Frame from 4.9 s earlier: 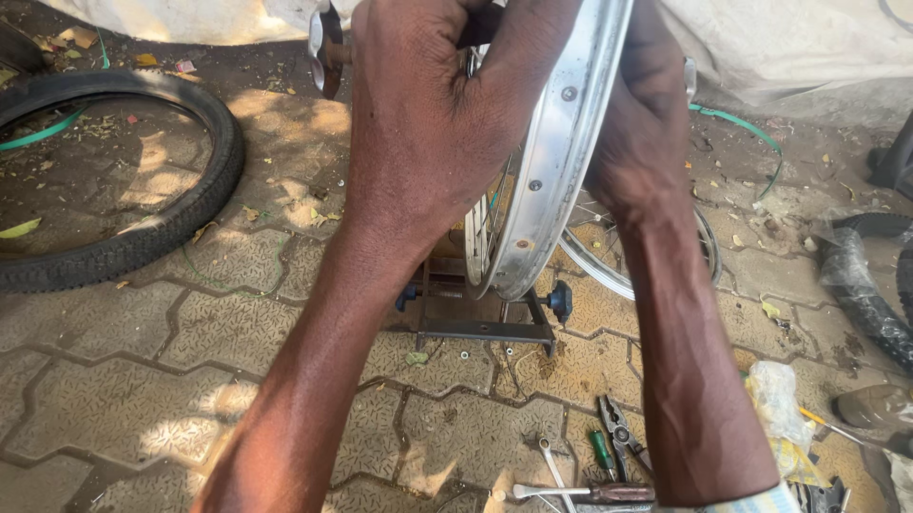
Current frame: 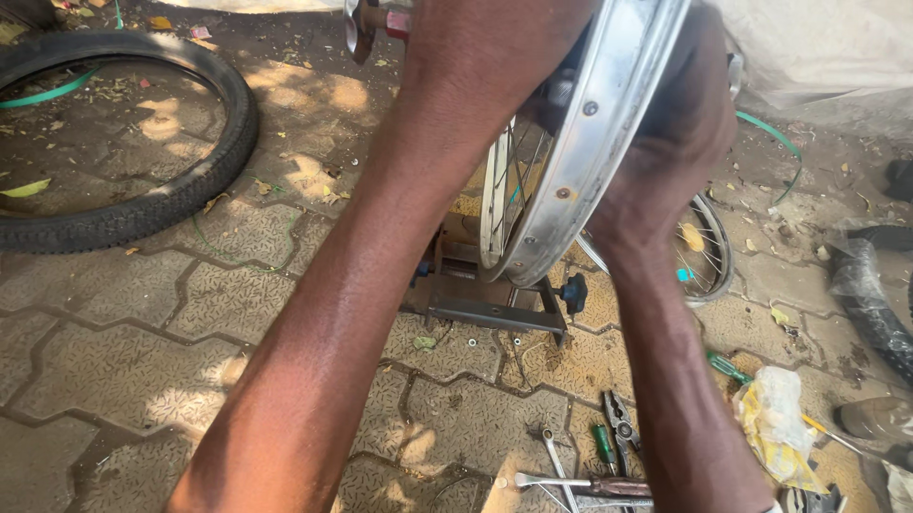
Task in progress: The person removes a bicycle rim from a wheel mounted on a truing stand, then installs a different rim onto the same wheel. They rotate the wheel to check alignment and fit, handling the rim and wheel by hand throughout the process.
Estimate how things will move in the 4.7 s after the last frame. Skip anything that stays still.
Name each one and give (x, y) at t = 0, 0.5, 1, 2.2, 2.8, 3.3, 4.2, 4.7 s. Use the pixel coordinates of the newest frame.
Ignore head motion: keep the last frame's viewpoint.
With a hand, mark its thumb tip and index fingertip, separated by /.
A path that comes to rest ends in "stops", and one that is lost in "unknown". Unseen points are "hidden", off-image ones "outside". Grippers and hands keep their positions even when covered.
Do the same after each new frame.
silver spoked bicycle wheel: hidden hidden (582, 118) (585, 120) (601, 44) (593, 67) (608, 73) (596, 78)
round metal spoke wrench: hidden hidden hidden hidden (673, 109) (621, 195) (679, 142) (653, 116)
right hand: (580, 74)/(630, 21) (565, 123)/(602, 86) (587, 128)/(618, 125) (578, 110)/(603, 65) (677, 116)/(701, 109) (601, 142)/(621, 135) (645, 141)/(668, 142) (633, 139)/(651, 126)

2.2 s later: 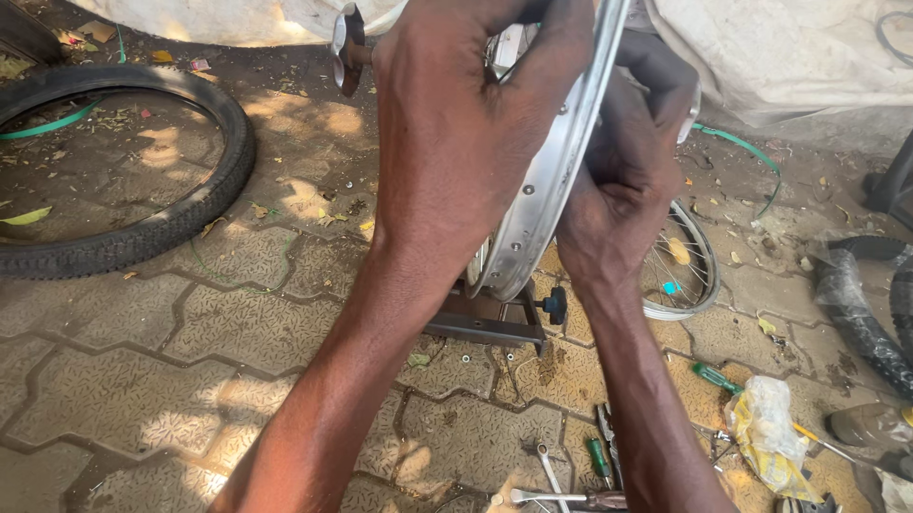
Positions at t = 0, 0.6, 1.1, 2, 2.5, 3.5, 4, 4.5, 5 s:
silver spoked bicycle wheel: (559, 143) (571, 74) (566, 94) (579, 99) (568, 105) (556, 127) (567, 140) (554, 165) (566, 158)
round metal spoke wrench: hidden (643, 130) (599, 211) (650, 160) (626, 137) hidden hidden hidden hidden
left hand: (562, 26)/(563, 40) (550, 113)/(547, 119) (528, 190)/(528, 170) (543, 182)/(533, 190) (540, 159)/(538, 151) (565, 24)/(553, 58) (585, 29)/(575, 36) (601, 60)/(551, 77) (604, 36)/(587, 33)
right hand: (557, 133)/(576, 92) (648, 137)/(669, 130) (578, 162)/(596, 155) (619, 160)/(639, 161) (608, 158)/(624, 146) (555, 148)/(574, 106) (570, 119)/(592, 122) (605, 116)/(623, 97) (590, 125)/(613, 97)

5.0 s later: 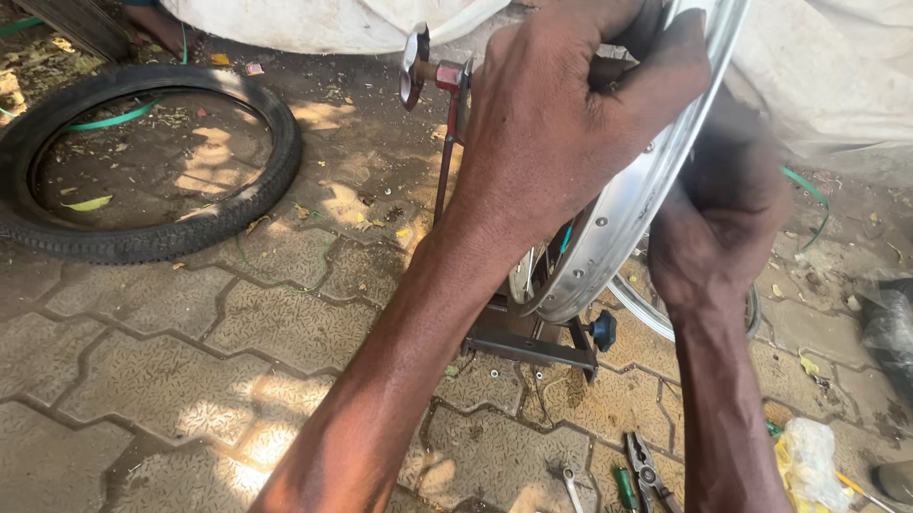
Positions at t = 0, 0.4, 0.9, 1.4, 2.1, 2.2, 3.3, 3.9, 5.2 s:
silver spoked bicycle wheel: (628, 185) (637, 164) (650, 165) (645, 178) (654, 162) (664, 79) (651, 83) (649, 94) (661, 134)
left hand: (681, 68)/(660, 63) (678, 59)/(652, 75) (679, 62)/(649, 85) (680, 54)/(647, 85) (677, 85)/(647, 76) (679, 105)/(648, 54) (637, 152)/(594, 152) (649, 146)/(613, 142) (650, 126)/(634, 46)
right hand: (649, 152)/(678, 126) (660, 148)/(689, 164) (633, 166)/(662, 149) (665, 150)/(659, 140) (657, 147)/(644, 132) (662, 134)/(641, 125) (617, 149)/(670, 125) (608, 125)/(631, 108) (667, 118)/(677, 104)

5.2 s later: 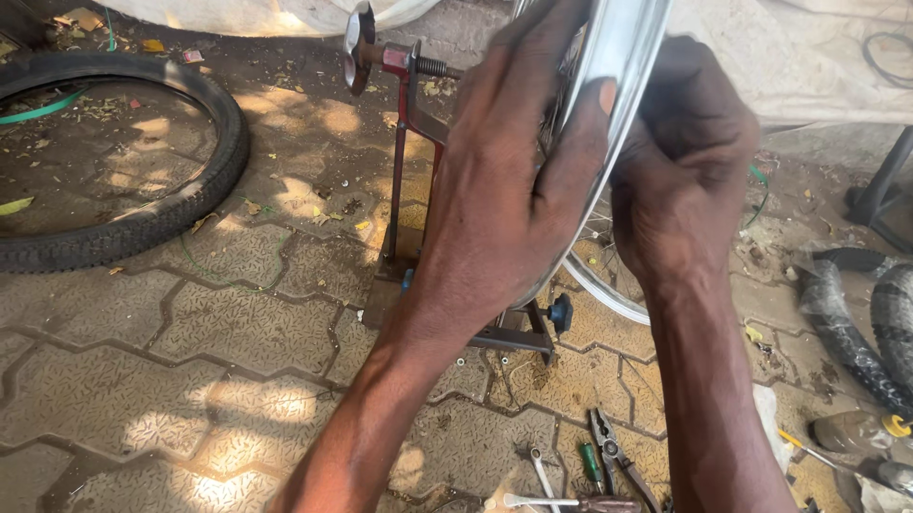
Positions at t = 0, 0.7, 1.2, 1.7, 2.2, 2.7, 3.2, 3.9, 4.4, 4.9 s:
silver spoked bicycle wheel: (602, 114) (607, 118) (574, 145) (569, 161) (571, 164) (568, 163) (573, 163) (556, 144) (550, 147) (548, 152)
round metal spoke wrench: hidden (615, 162) (737, 66) (732, 72) (727, 77) (723, 80) (723, 80) (728, 131) (623, 207) (577, 232)
left hand: (591, 106)/(573, 25) (578, 102)/(582, 24) (491, 202)/(502, 212) (443, 195)/(461, 219) (549, 243)/(511, 232) (545, 250)/(517, 269) (521, 235)/(491, 235) (506, 273)/(513, 280) (504, 278)/(503, 287) (500, 275)/(499, 285)
right hand: (609, 98)/(616, 84) (655, 98)/(644, 119) (735, 52)/(750, 43) (744, 66)/(769, 33) (743, 60)/(759, 31) (739, 61)/(756, 35) (737, 65)/(760, 31) (715, 138)/(736, 116) (591, 231)/(624, 182) (553, 260)/(586, 209)

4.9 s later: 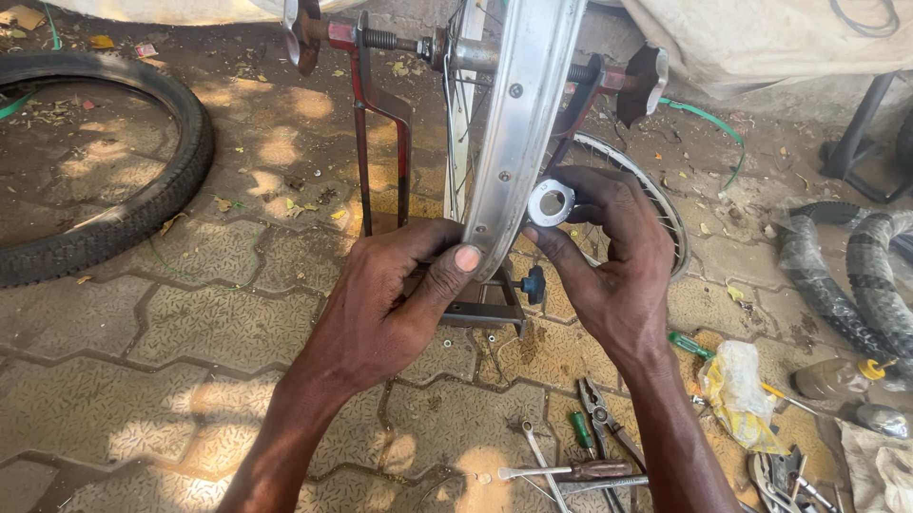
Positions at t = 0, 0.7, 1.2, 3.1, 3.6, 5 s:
silver spoked bicycle wheel: (514, 121) (524, 109) (525, 107) (530, 116) (535, 118) (548, 106)
left hand: (473, 251)/(476, 262) (504, 135)/(491, 84) outside/(513, 5) outside (509, 44)/(552, 113) (537, 97)/(505, 36)
right hand: (529, 233)/(558, 178) (511, 189)/(523, 130) (566, 45)/(519, 52) (547, 55)/(557, 59) (539, 107)/(549, 34) (551, 62)/(556, 60)

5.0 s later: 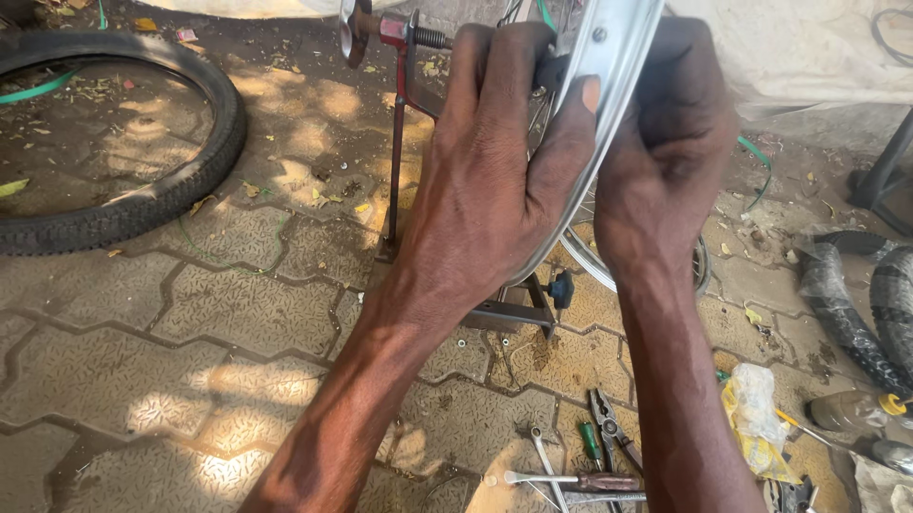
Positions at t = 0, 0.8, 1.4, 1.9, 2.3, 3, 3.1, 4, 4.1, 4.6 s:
silver spoked bicycle wheel: (592, 114) (594, 119) (589, 147) (591, 151) (582, 148) (580, 153) (581, 149) (564, 140) (565, 141) (576, 129)
left hand: (584, 104)/(554, 42) (591, 88)/(551, 46) (623, 1)/(590, 4) outside/(598, 7) outside/(584, 1) outside/(587, 11) outside/(588, 11) (423, 128)/(460, 171) (433, 135)/(462, 174) (545, 179)/(507, 191)
right hand: (598, 71)/(603, 70) (600, 69)/(598, 54) (617, 34)/(593, 25) (641, 49)/(608, 26) outside/(605, 12) (600, 17)/(585, 9) (606, 28)/(599, 6) (679, 52)/(692, 21) (677, 53)/(696, 16) (671, 51)/(692, 21)

